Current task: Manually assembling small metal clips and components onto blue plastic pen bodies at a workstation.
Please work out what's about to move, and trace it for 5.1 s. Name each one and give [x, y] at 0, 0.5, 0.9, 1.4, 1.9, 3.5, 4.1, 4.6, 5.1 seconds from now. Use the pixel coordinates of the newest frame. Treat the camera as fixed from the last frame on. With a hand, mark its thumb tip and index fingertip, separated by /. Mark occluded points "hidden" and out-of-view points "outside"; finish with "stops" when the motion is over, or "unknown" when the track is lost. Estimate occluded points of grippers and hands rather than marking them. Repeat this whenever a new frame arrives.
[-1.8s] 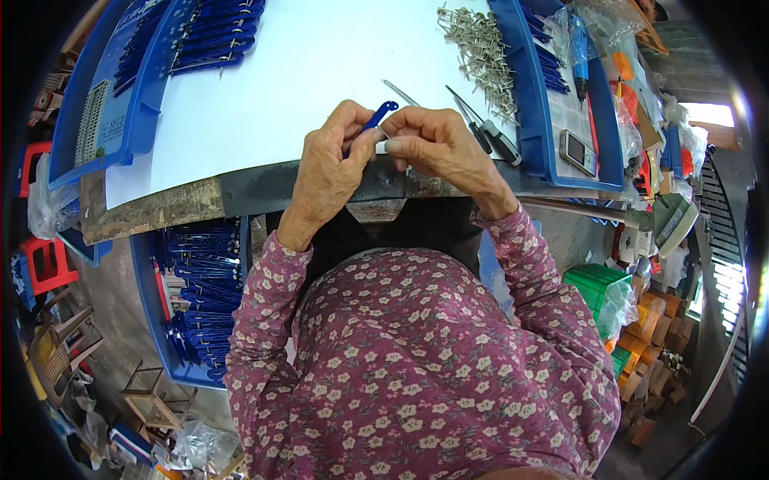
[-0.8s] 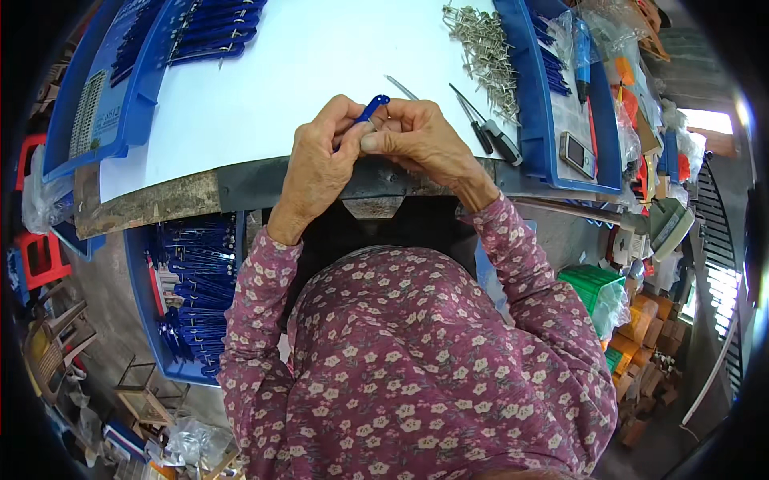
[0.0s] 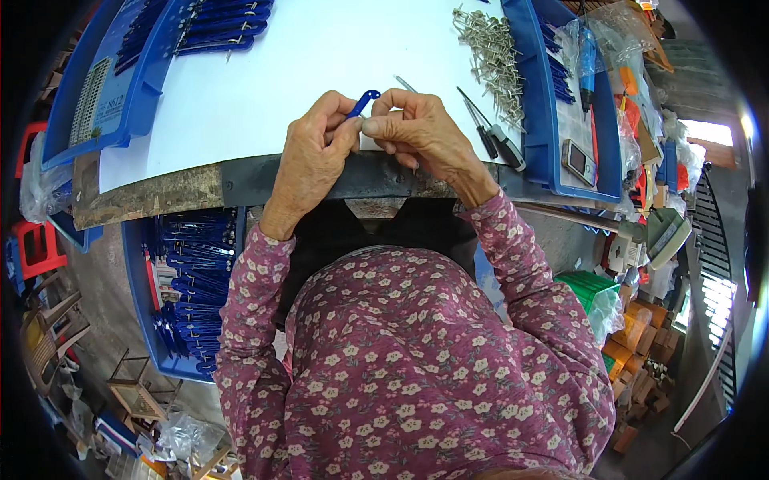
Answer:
blue plastic pen body with hooked end: [350, 118] [349, 112] [349, 111] [346, 132] [348, 120] [360, 120] [366, 112] [367, 100] [366, 99]
small metal pin with round head: [364, 120] [361, 114] [364, 114] [375, 105] [371, 105] [381, 110] [379, 112] [382, 107] [391, 110]
left hand: [360, 122]/[359, 124] [353, 114]/[357, 112] [353, 110]/[357, 111] [353, 106]/[361, 88] [340, 96]/[363, 91] [363, 106]/[377, 103] [371, 116]/[381, 109] [375, 100]/[380, 99] [382, 98]/[383, 107]
right hand: [370, 120]/[371, 129] [369, 122]/[362, 127] [369, 125]/[365, 133] [379, 114]/[378, 112] [384, 111]/[372, 116] [396, 108]/[381, 121] [388, 129]/[388, 120] [382, 115]/[391, 104] [381, 123]/[395, 101]

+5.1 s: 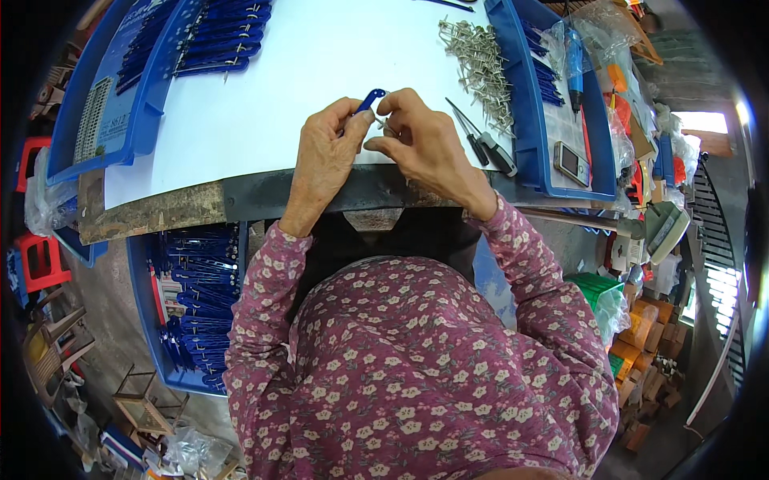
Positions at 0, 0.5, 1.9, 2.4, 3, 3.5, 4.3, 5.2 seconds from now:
blue plastic pen body with hooked end: [358, 114] [358, 116] [351, 123] [345, 118] [346, 129] [353, 130] [358, 118] [361, 127]
small metal pin with round head: [382, 124] [380, 127] [373, 135] [365, 126] [373, 104] [380, 107] [371, 113] [372, 122]
left hand: [372, 113]/[375, 121] [371, 116]/[376, 123] [364, 125]/[369, 125] [355, 121]/[366, 115] [346, 115]/[353, 90] [356, 114]/[366, 106] [357, 117]/[371, 115] [348, 101]/[375, 113]
right hand: [373, 137]/[386, 115] [393, 118]/[377, 148] [383, 123]/[371, 156] [372, 125]/[364, 140] [380, 110]/[372, 119] [384, 122]/[387, 117] [381, 136]/[375, 121] [396, 137]/[394, 128]

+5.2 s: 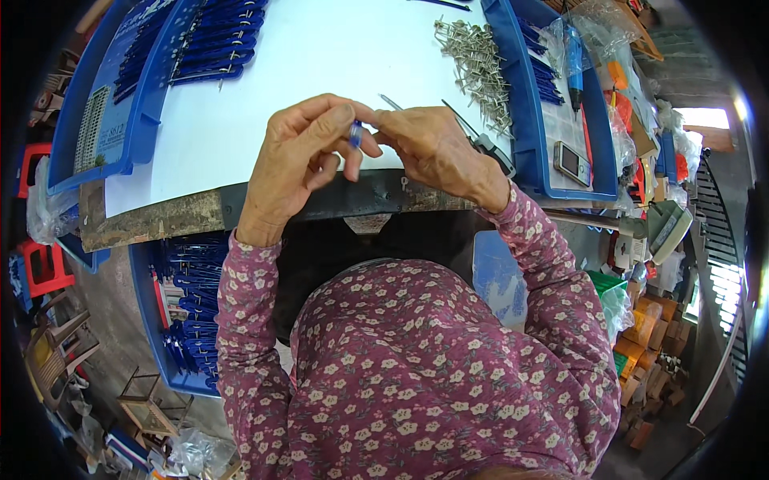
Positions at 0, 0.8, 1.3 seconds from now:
blue plastic pen body with hooked end: [356, 132] [350, 104] [358, 82]
small metal pin with round head: [368, 126] [382, 68] [388, 58]
left hand: [342, 106]/[369, 117] [346, 70]/[355, 40] [344, 67]/[350, 41]
right hand: [392, 140]/[389, 131] [399, 88]/[387, 66] [395, 82]/[388, 60]

